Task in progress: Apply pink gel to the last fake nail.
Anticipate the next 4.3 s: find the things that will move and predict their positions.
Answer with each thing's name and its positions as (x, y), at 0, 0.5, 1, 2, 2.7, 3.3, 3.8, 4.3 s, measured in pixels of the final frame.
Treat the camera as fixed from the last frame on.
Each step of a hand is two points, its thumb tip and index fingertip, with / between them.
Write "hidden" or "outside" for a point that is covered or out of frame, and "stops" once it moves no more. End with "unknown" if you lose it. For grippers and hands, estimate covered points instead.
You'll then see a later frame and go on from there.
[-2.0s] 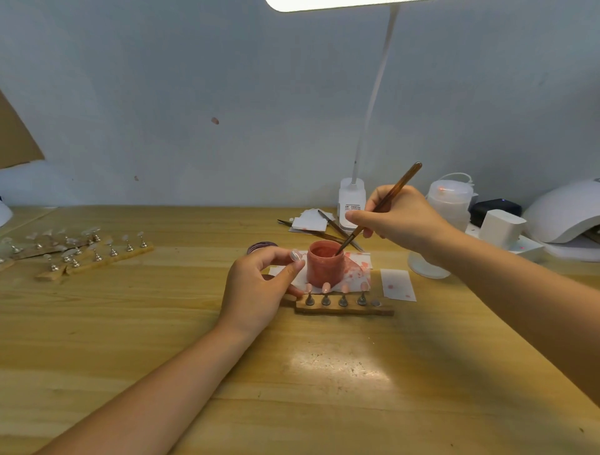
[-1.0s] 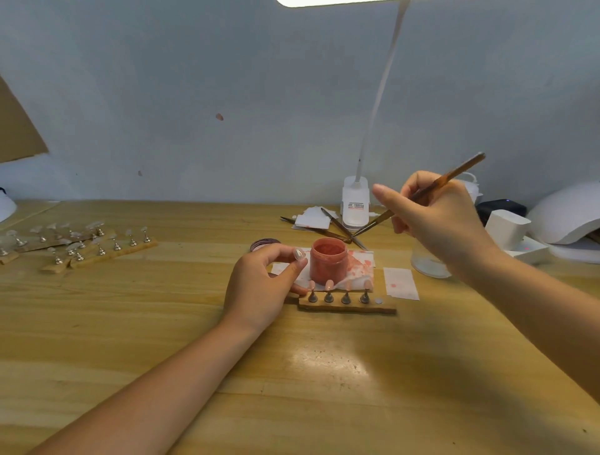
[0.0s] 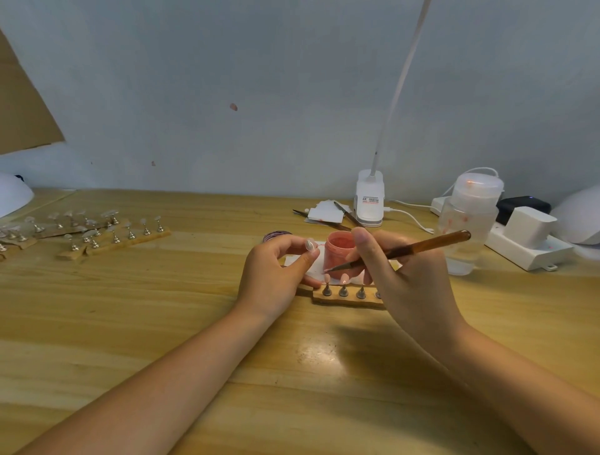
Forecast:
brown-handled nail brush: (397, 252) (396, 253) (388, 248) (459, 316) (460, 325) (463, 318) (465, 316) (461, 320)
fake nail on small metal stand: (310, 247) (310, 247) (310, 247) (341, 258) stops
left hand: (316, 248)/(318, 245) (316, 248)/(318, 245) (315, 248)/(318, 245) (339, 262)/(350, 246) stops
right hand: (354, 233)/(339, 247) (359, 227)/(341, 259) (354, 226)/(336, 256) (417, 261)/(380, 274) (423, 263)/(376, 279) (426, 260)/(383, 275) (431, 257)/(382, 278) (425, 261)/(378, 282)

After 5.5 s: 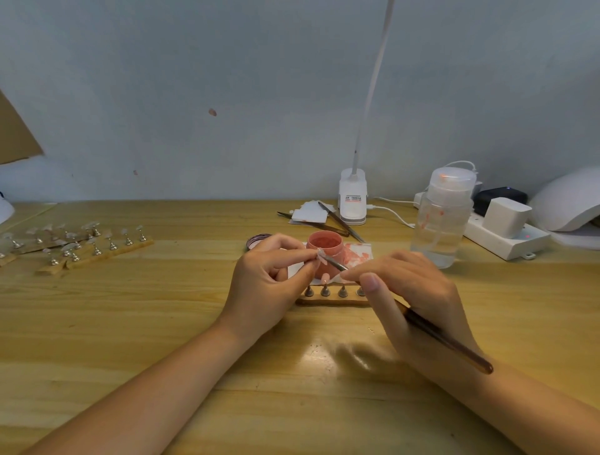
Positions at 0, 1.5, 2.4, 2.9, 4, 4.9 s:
brown-handled nail brush: (406, 312) (421, 316) (425, 312) (412, 326) (413, 322) (410, 318)
left hand: (315, 261)/(324, 240) (314, 262)/(323, 242) (324, 261)/(324, 258) (323, 263)/(318, 261) (320, 261)/(315, 261) (322, 258)/(312, 258)
right hand: (367, 267)/(339, 275) (384, 263)/(347, 279) (394, 257)/(353, 270) (368, 271)/(340, 293) (367, 269)/(341, 290) (368, 268)/(335, 290)

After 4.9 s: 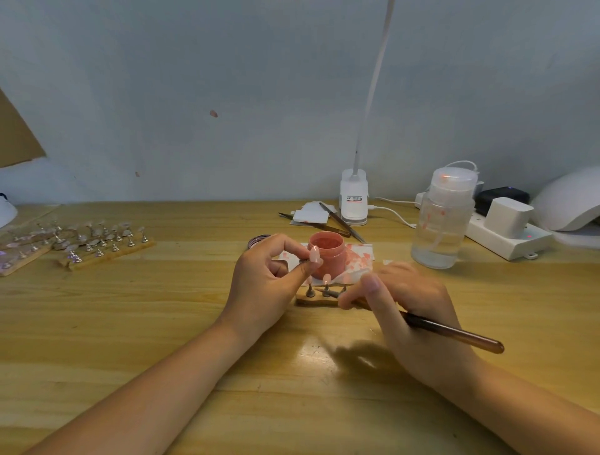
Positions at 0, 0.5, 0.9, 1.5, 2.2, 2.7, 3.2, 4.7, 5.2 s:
brown-handled nail brush: (411, 319) (422, 308) (404, 309) (409, 311) (423, 317) (440, 245) (375, 184) (385, 283) (385, 283)
fake nail on small metal stand: (314, 255) (316, 254) (321, 259) (322, 260) (321, 260) (315, 257) (312, 255) (324, 263) (339, 258)
left hand: (323, 258)/(313, 259) (318, 257)/(327, 244) (317, 263)/(324, 240) (315, 263)/(325, 243) (320, 262)/(327, 248) (313, 263)/(323, 255) (312, 261)/(318, 255) (330, 269)/(335, 255) (337, 277)/(337, 251)
right hand: (368, 268)/(336, 291) (387, 255)/(355, 266) (366, 263)/(337, 271) (371, 261)/(339, 279) (372, 265)/(346, 294) (391, 220)/(367, 242) (331, 174)/(349, 194) (328, 275)/(323, 244) (336, 271)/(332, 251)

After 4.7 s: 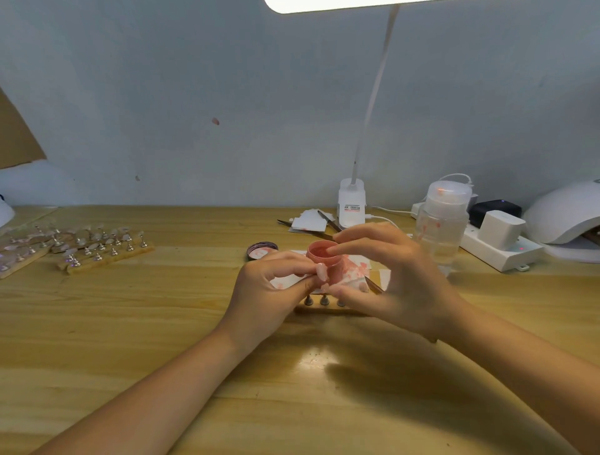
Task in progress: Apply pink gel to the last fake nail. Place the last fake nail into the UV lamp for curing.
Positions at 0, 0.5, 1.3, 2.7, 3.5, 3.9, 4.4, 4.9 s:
fake nail on small metal stand: (322, 273) (336, 269) (377, 292) outside hidden hidden hidden hidden
wooden holder strip with pink nails: (339, 308) (339, 308) (342, 306) outside outside outside outside outside
second wooden nail holder strip: hidden hidden hidden hidden (598, 250) outside outside outside
left hand: (327, 279)/(333, 266) (334, 288)/(335, 262) (336, 312)/(324, 283) outside outside outside/(597, 241) outside/(592, 239) outside
right hand: (325, 285)/(320, 254) (333, 282)/(330, 262) (373, 306)/(366, 284) outside outside outside outside outside

